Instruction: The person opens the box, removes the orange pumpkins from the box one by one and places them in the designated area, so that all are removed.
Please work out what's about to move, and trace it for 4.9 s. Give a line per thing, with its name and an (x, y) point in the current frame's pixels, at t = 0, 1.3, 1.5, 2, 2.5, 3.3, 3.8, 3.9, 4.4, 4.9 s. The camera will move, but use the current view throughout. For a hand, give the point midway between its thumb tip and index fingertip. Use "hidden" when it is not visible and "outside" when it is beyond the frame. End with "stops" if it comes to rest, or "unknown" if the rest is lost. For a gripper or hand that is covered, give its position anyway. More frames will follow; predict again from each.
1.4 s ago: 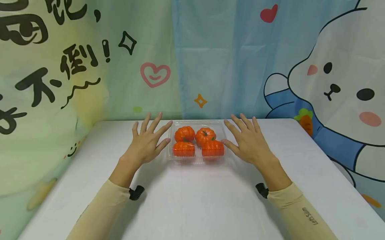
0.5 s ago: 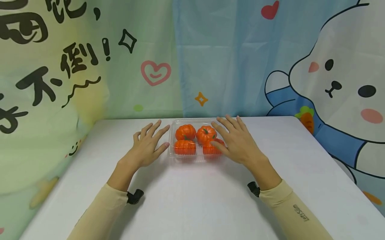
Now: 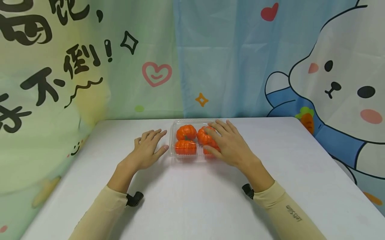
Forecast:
left hand: (173, 138) (172, 148) (173, 149) (173, 153) stops
right hand: (209, 138) (196, 148) (195, 151) (193, 154) (190, 156) (187, 153) (187, 150) (186, 149) (184, 146) (183, 149)

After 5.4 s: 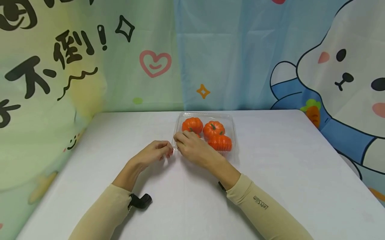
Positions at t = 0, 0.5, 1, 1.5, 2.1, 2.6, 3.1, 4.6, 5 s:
left hand: (176, 151) (175, 151) (175, 152) (174, 152) (175, 152) (179, 151) (176, 151) (172, 160) (172, 161)
right hand: (185, 142) (184, 141) (197, 142) (208, 141) (219, 143) (218, 143) (219, 140) (231, 106) (234, 103)

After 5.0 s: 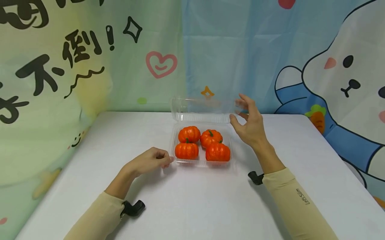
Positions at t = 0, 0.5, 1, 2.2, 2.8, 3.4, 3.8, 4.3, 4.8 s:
small orange pumpkin: (218, 153) (218, 153) (218, 153) (218, 153) (218, 153) (218, 153) (218, 153) (218, 153) (228, 165)
right hand: (239, 106) (237, 111) (235, 112) (227, 125) (229, 126) (226, 137) (228, 146) (227, 153) (225, 155)

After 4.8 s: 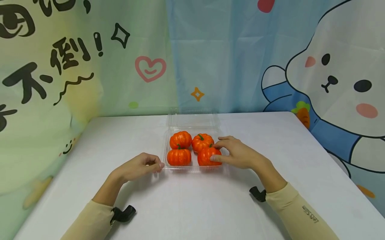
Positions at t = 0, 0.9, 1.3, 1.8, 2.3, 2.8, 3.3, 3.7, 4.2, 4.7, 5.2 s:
small orange pumpkin: (209, 157) (216, 147) (222, 140) (229, 137) (238, 133) (244, 132) (245, 131) (243, 132) stops
right hand: (216, 153) (222, 146) (228, 141) (234, 139) (243, 133) (248, 133) (249, 132) (248, 132) (246, 131) stops

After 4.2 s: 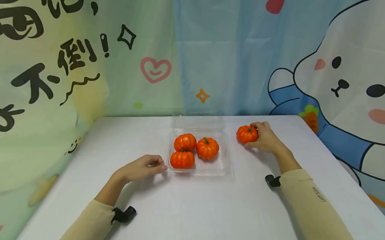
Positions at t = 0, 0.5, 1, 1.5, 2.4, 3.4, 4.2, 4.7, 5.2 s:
right hand: (251, 135) (250, 135) (248, 134) (243, 129) (223, 136) (212, 147) stops

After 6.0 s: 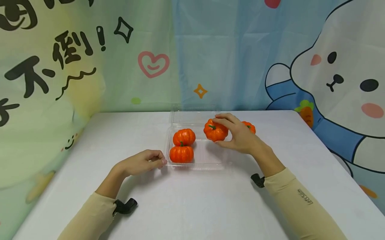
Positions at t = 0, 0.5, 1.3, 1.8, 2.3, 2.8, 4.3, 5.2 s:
small orange pumpkin: (216, 130) (227, 128) (252, 124) (265, 122) (270, 124) (269, 129) (267, 133) (265, 131)
right hand: (218, 132) (230, 129) (253, 127) (267, 123) (271, 125) (272, 128) (269, 129) (256, 123)

